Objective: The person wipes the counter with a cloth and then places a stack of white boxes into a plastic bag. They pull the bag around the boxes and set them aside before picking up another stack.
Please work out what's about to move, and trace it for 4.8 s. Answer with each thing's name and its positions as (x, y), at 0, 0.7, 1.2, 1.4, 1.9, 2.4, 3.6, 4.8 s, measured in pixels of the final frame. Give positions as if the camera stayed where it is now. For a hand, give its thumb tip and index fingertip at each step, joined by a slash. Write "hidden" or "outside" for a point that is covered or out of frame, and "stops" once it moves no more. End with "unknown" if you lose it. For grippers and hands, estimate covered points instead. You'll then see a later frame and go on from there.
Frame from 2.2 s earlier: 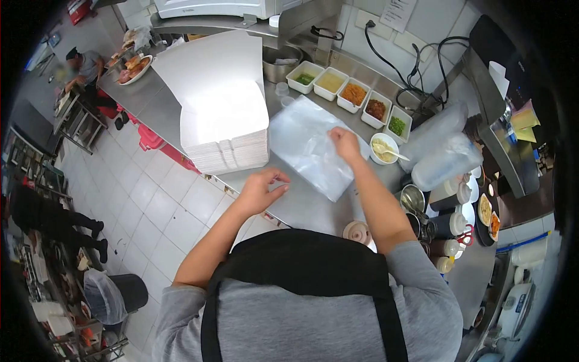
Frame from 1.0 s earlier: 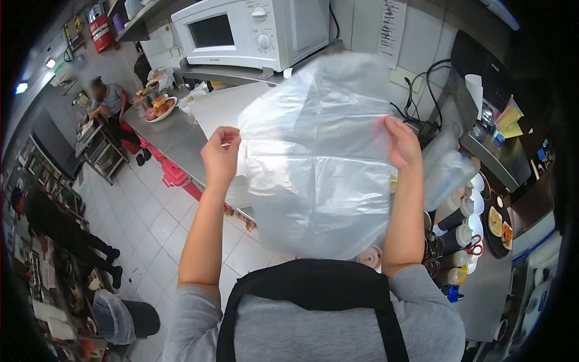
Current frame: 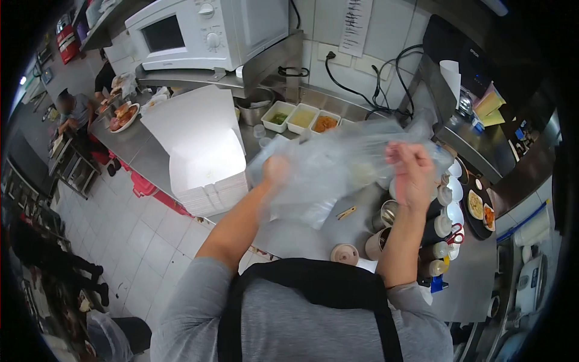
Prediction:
clear plastic sheet: (353, 167) (367, 179) (445, 199) (459, 211) (429, 187) (436, 160) (206, 189) (193, 171)
clear plastic sheet: hidden (310, 162) (320, 193) (326, 206) (290, 172) stops
left hand: (286, 163)/(285, 162) (341, 224)/(355, 194) (281, 160)/(278, 160) (272, 167)/(270, 166) (335, 204)/(344, 195) (310, 163)/(321, 147) (167, 181)/(162, 163) (146, 198)/(137, 161)
right hand: (403, 147)/(401, 147) (411, 126)/(411, 127) (496, 180)/(503, 165) (498, 195)/(503, 171) (513, 231)/(523, 210) (485, 150)/(481, 117) (236, 153)/(239, 144) (251, 149)/(242, 110)

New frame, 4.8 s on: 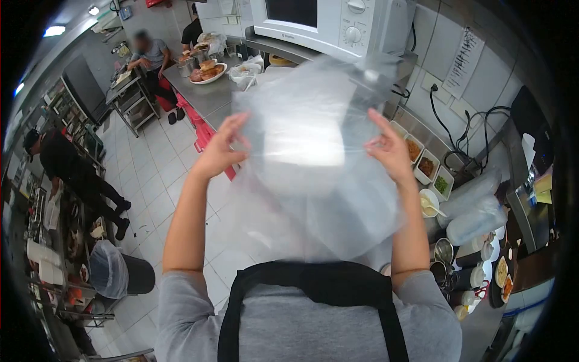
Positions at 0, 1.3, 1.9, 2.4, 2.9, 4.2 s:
clear plastic sheet: (312, 149) (287, 133) (287, 144) (262, 144) (203, 182) (229, 100)
white takeout box: (303, 122) (303, 122) (302, 113) (296, 96) (207, 158) (235, 97)
left hand: (246, 156)/(250, 116) (246, 125)/(242, 112) (262, 76)/(257, 70) (253, 204)/(266, 177) (202, 225)/(210, 211) (228, 125)/(222, 129)
right hand: (371, 150)/(375, 113) (296, 123)/(294, 110) (319, 80)/(303, 73) (341, 33)/(296, 17) (265, 247)/(263, 245) (300, 188)/(308, 166)

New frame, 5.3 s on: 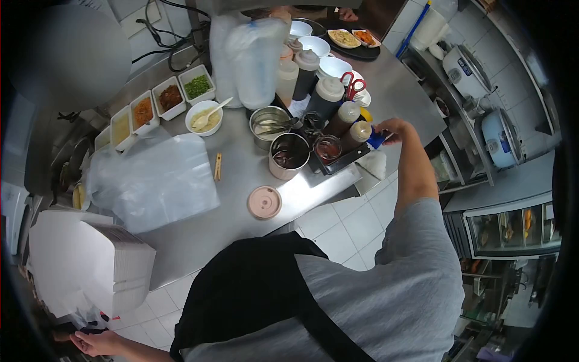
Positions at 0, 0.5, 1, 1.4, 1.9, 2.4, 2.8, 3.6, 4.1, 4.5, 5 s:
clear plastic sheet: (149, 176) (149, 176) (149, 176) (149, 176) (149, 176) (149, 176) (149, 176) (149, 176) (149, 176) (138, 189) (97, 163)
piece of clear tape: hidden (386, 137) (383, 140) (402, 138) (165, 231) (87, 298) (82, 303) (77, 287) (107, 274) hidden hidden
left hand: (75, 331)/(71, 330) (68, 318)/(61, 314) (68, 315)/(61, 310) (85, 277)/(70, 256) (172, 239)/(158, 226) (90, 300)/(88, 298) (86, 313)/(75, 306) (78, 302)/(74, 297) (107, 292)/(111, 278) (107, 294)/(107, 282) (59, 272)/(24, 259)
right hand: (374, 127)/(376, 131) (392, 132)/(390, 134) (385, 140)/(384, 141) (425, 131)/(403, 135) (213, 227)/(174, 228) (106, 279)/(99, 290) (90, 301)/(75, 290) (79, 287)/(77, 284) (108, 268)/(108, 264) (77, 199)/(79, 194) unknown

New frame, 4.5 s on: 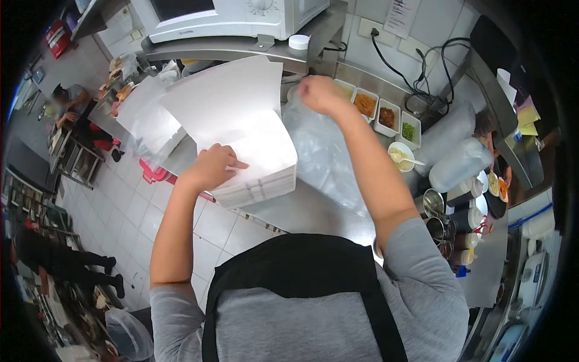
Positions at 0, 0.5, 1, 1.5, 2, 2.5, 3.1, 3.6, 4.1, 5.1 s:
clear plastic sheet: (318, 145) (357, 108) (333, 109) (270, 111) (266, 139) (174, 142) (185, 144) (240, 151) (243, 152) (237, 154)
left hand: (230, 173)/(243, 168) (300, 123)/(281, 58) (263, 33)/(252, 33) (111, 75)/(151, 36) (159, 133)/(170, 143) (97, 132)/(115, 133) (133, 233)/(93, 180) (190, 185)/(172, 144) (192, 175)/(184, 149) (195, 188)/(189, 161)
right hand: (297, 97)/(298, 96) (408, 22)/(401, 28) (506, 54)/(483, 27) (378, 38)/(359, 34) (378, 103)/(380, 99) (316, 112)/(315, 99) (287, 130)/(262, 70) (294, 127)/(288, 104) (299, 140)/(295, 124) (295, 138)/(289, 127)

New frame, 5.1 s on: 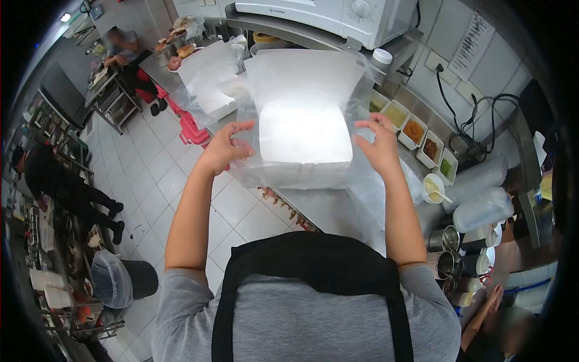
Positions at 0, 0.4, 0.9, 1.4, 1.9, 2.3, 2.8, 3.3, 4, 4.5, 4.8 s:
clear plastic sheet: (303, 134) (296, 133) (297, 133) (293, 143) (297, 140) (301, 124) (297, 130) (230, 121) (154, 72) (213, 83) (212, 80)
white takeout box: (305, 107) (305, 107) (305, 107) (299, 122) (300, 114) (302, 88) (311, 75) (215, 90) (145, 60) (212, 75) (209, 67)
left hand: (251, 152)/(251, 126) (253, 155)/(255, 132) (233, 117)/(226, 102) (263, 67)/(258, 60) (271, 80)/(261, 68) (258, 78)/(259, 64) (301, 228)/(310, 191) (178, 154)/(190, 135) (133, 99)/(121, 86) (199, 103)/(188, 99) (210, 88)/(216, 79)
right hand: (357, 138)/(355, 126) (306, 151)/(303, 151) (331, 82)/(331, 68) (333, 104)/(316, 100) (325, 84)/(311, 78) (357, 30)/(343, 21) outside outside (186, 20)/outside (324, 67)/(339, 32) (418, 125)/(434, 105)

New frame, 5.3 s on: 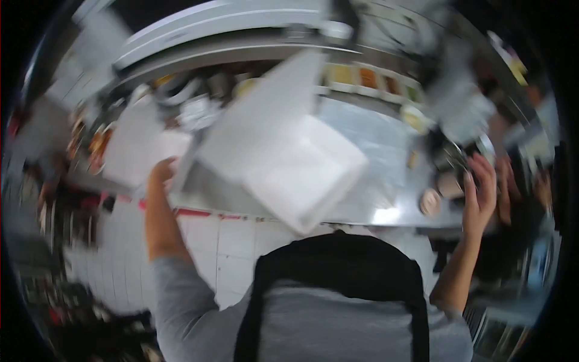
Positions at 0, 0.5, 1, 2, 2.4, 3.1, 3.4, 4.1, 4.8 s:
piece of clear tape: hidden hidden hidden (489, 210) (495, 214) (483, 186) (469, 193) (441, 192) (358, 191)
left hand: (170, 169)/(176, 156) (152, 147)/(152, 142) (208, 212)/(181, 187) (442, 193)/(433, 166) (454, 173)/(455, 152) (480, 187)/(480, 177) (473, 199)/(477, 196) (435, 208)/(448, 190) (312, 200)/(307, 183)
right hand: (470, 176)/(472, 163) (522, 219)/(521, 220) (490, 199)/(489, 200) (492, 211)/(490, 212) (494, 214)/(495, 214) (505, 200)/(475, 181) (475, 167)/(458, 168) (443, 194)/(447, 155) (365, 188)/(366, 187)

